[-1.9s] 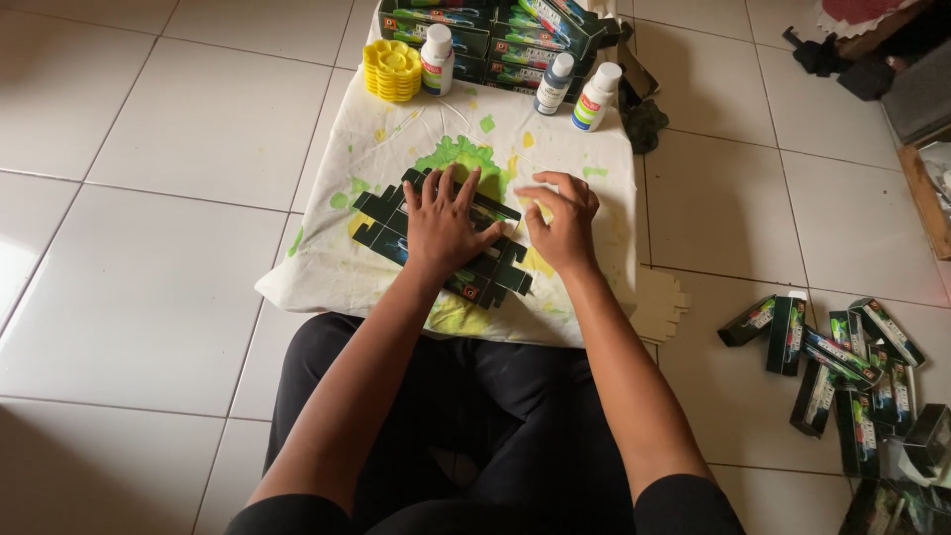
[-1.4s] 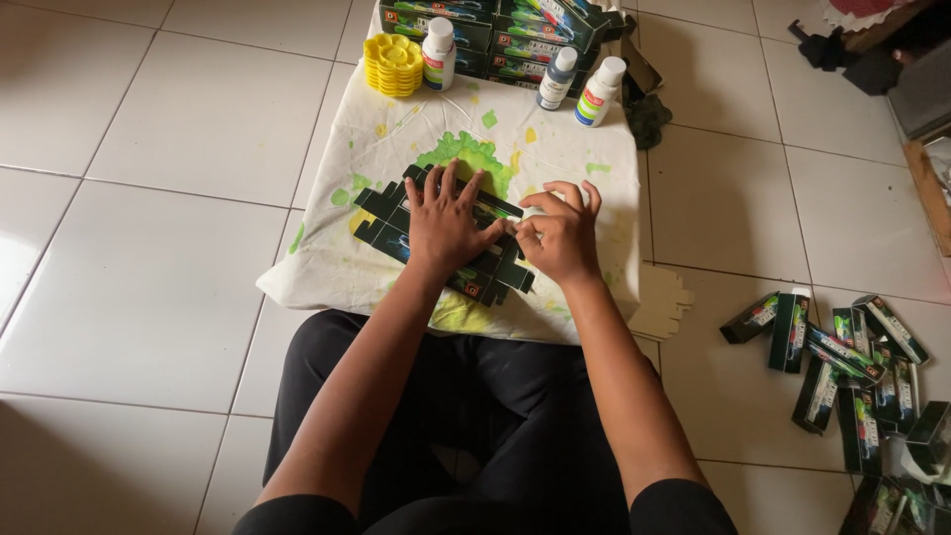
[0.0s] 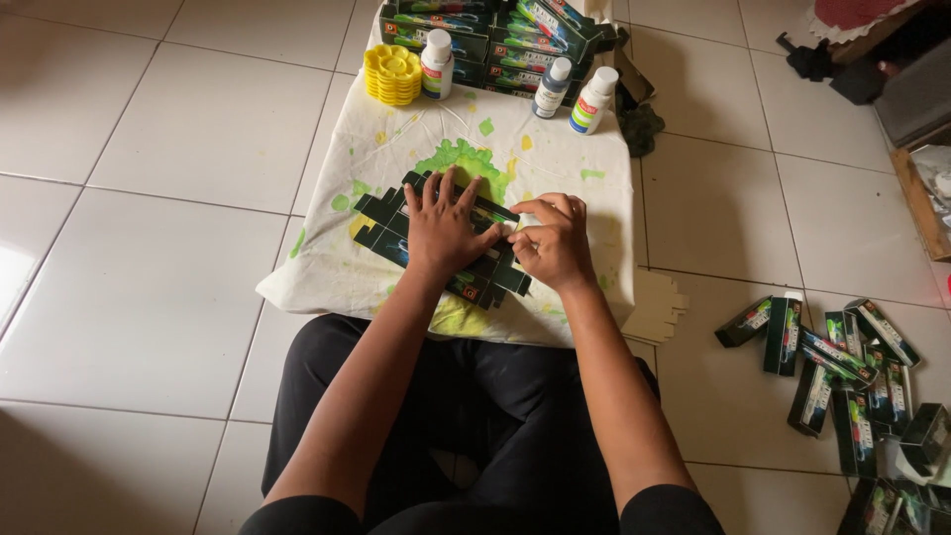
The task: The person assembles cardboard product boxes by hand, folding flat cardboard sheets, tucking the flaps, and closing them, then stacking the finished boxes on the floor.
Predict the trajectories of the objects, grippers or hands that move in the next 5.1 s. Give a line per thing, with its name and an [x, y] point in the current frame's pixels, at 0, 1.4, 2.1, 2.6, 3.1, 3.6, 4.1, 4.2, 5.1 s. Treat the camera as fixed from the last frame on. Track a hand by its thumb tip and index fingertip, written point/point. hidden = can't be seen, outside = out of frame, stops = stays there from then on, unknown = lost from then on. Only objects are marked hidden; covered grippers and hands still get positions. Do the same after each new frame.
left hand: [505, 226]/[477, 178] [504, 226]/[476, 179] [504, 224]/[477, 177] [487, 220]/[477, 178] [478, 218]/[493, 183] [477, 219]/[499, 175] [476, 217]/[500, 180] [475, 216]/[500, 180] [504, 228]/[475, 193]
right hand: [517, 234]/[511, 242] [523, 219]/[525, 231] [519, 226]/[516, 234] [518, 235]/[501, 221] [521, 232]/[517, 226] [521, 235]/[513, 226] [523, 231]/[506, 205] [521, 232]/[508, 211] [517, 233]/[517, 240]

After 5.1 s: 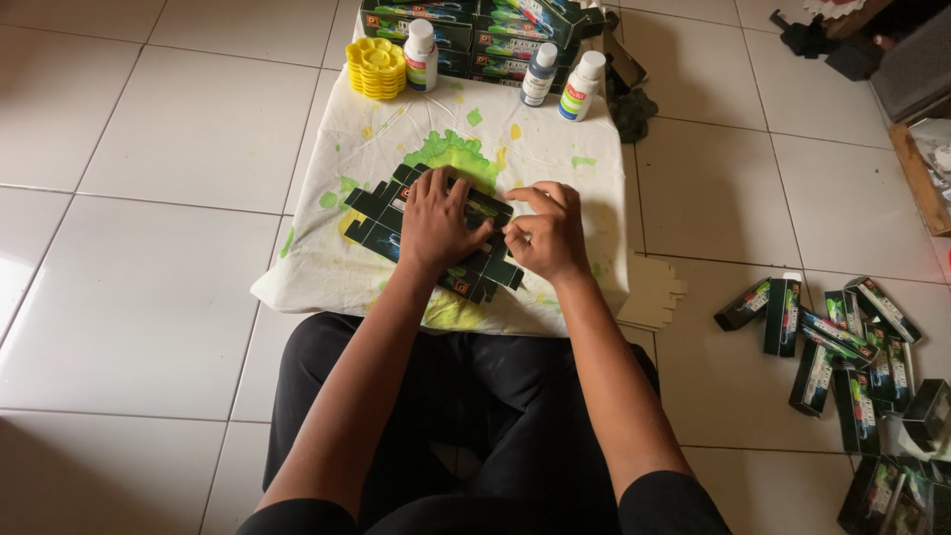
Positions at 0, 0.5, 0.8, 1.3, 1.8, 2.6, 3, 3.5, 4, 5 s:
left hand: [495, 222]/[464, 187] [491, 223]/[468, 175] [491, 222]/[467, 175] [490, 222]/[468, 175] [489, 221]/[466, 175] [488, 222]/[466, 176] [487, 221]/[466, 175] [489, 223]/[466, 175] [490, 222]/[467, 175] [475, 224]/[495, 175]
right hand: [508, 225]/[508, 233] [518, 209]/[523, 219] [508, 226]/[506, 234] [518, 211]/[515, 216] [511, 218]/[508, 227] [512, 219]/[509, 230] [509, 225]/[502, 234] [515, 211]/[516, 220] [509, 227]/[502, 234] [523, 215]/[520, 209]

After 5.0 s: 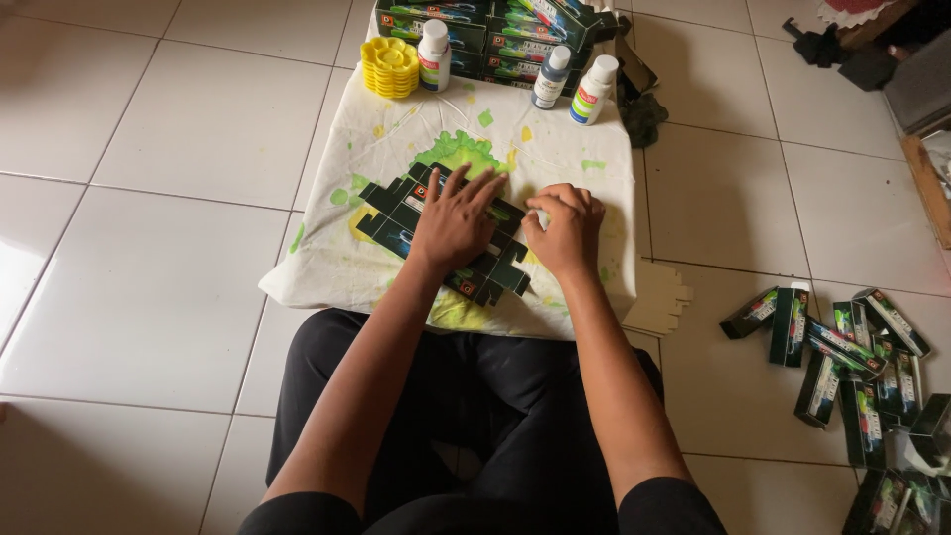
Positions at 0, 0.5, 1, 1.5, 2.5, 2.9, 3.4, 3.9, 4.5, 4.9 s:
flat dark green printed cardboard box sheet: [444, 233] [443, 229] [446, 230] [443, 231] [480, 202] [481, 209] [477, 213] [452, 202] stops
left hand: [484, 223]/[504, 174] [479, 216]/[486, 193] [486, 224]/[482, 197] [483, 229]/[475, 217] [503, 275]/[511, 238] [505, 282]/[502, 253] [508, 251]/[506, 238] [490, 226]/[456, 195] [488, 221]/[447, 197] [488, 213]/[444, 172]
right hand: [531, 215]/[529, 209] [529, 228]/[514, 191] [518, 225]/[510, 198] [526, 224]/[517, 224] [532, 219]/[508, 217] [527, 219]/[510, 223] [526, 220]/[512, 221] [521, 229]/[502, 223] [517, 234]/[496, 227] [509, 237]/[493, 233]

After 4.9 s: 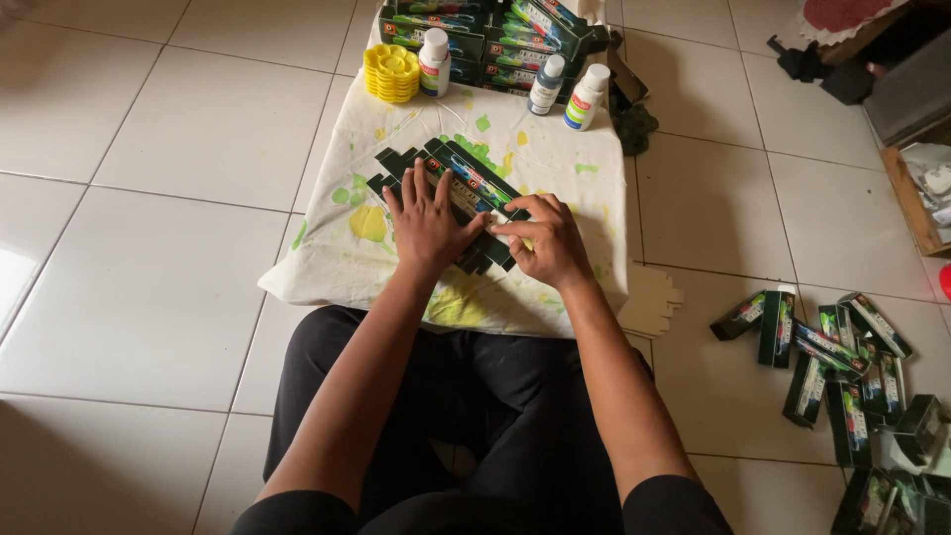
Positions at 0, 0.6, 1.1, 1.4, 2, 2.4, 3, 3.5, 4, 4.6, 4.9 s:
flat dark green printed cardboard box sheet: [449, 207] [447, 206] [446, 205] [446, 207] [446, 206] [447, 207] [448, 204] [464, 196] stops
left hand: [489, 214]/[446, 173] [488, 215]/[444, 175] [489, 217]/[444, 176] [489, 218]/[444, 177] [490, 217]/[446, 176] [489, 216]/[446, 176] [475, 214]/[452, 174] [507, 267]/[500, 195] [470, 233]/[494, 198] [498, 230]/[497, 209] [483, 234]/[488, 196]
right hand: [509, 238]/[493, 234] [515, 229]/[496, 227] [516, 224]/[510, 228] [512, 232]/[499, 230] [517, 224]/[509, 227] [506, 238]/[499, 241] [510, 236]/[498, 211] [528, 219]/[532, 209] [527, 227]/[523, 212] [551, 212]/[525, 203] [527, 227]/[507, 219]

